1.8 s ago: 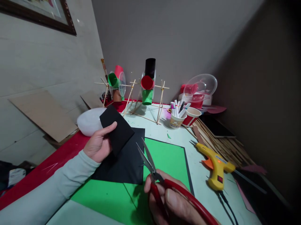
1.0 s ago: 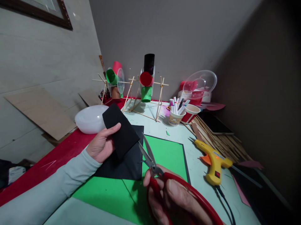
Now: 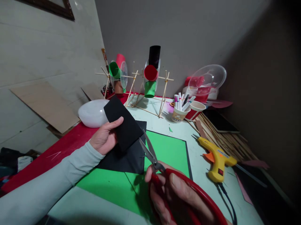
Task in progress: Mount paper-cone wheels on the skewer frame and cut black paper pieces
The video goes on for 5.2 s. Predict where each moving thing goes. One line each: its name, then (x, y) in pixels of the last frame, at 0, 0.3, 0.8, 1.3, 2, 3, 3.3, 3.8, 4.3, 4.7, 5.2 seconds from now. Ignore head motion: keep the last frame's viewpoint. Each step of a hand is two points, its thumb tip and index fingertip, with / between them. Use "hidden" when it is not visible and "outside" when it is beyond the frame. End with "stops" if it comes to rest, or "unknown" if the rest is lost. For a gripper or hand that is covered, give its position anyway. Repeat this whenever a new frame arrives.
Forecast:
red-handled scissors: (161, 171) (165, 168) (165, 170) (163, 172) (166, 172) (174, 157) (176, 154) (170, 143) (181, 144) stops
narrow black paper strips: (123, 124) (127, 128) (127, 129) (133, 135) (135, 141) (139, 152) (139, 146) (132, 143) (142, 160) (145, 172) (132, 142)
left hand: (122, 120)/(126, 117) (128, 125)/(132, 122) (131, 127)/(133, 127) (137, 132)/(136, 132) (140, 136)/(140, 134) (147, 149)/(149, 140) (146, 148)/(149, 138) (141, 143)/(144, 133) (150, 162)/(153, 151) (158, 166)/(155, 161) (137, 139)/(143, 139)
right hand: (169, 170)/(149, 181) (171, 165)/(149, 176) (165, 163)/(152, 181) (165, 168)/(153, 173) (167, 167)/(152, 165) unknown

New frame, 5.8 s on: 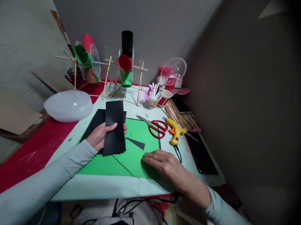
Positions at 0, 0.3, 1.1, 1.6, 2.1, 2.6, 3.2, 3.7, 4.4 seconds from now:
narrow black paper strips: (114, 128) (111, 125) (106, 118) (122, 127) (136, 129) (135, 130) (136, 127) (132, 128) (140, 152)
large black paper sheet: (97, 122) (97, 122) (97, 122) (97, 122) (103, 133) (105, 134) (100, 118) (19, 102) (125, 150)
left hand: (120, 126)/(123, 124) (115, 122)/(118, 120) (110, 118)/(114, 116) (124, 124)/(128, 124) (105, 125)/(97, 118) (103, 126)/(95, 119) (90, 108)/(87, 109) (54, 100)/(53, 99) (123, 127)/(125, 126)
right hand: (149, 162)/(141, 160) (138, 149)/(134, 142) (128, 182)/(122, 184) (127, 148)/(127, 138) (141, 138)/(141, 129) (140, 141)/(140, 130) (140, 136)/(142, 127) (141, 135)/(140, 128) (154, 121)/(145, 124)

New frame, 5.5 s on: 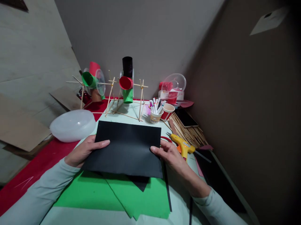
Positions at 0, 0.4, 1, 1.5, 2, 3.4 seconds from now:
large black paper sheet: (126, 150) (125, 146) (123, 150) (133, 132) (121, 139) (150, 170)
left hand: (112, 141)/(114, 138) (110, 140)/(112, 136) (99, 134)/(100, 133) (92, 125)/(116, 121) (123, 134)/(133, 130) (160, 184)/(160, 189)
right hand: (150, 147)/(151, 150) (153, 147)/(154, 148) (157, 151)/(150, 144) (158, 144)/(155, 135) (143, 167)/(131, 152) (159, 149)/(156, 139)

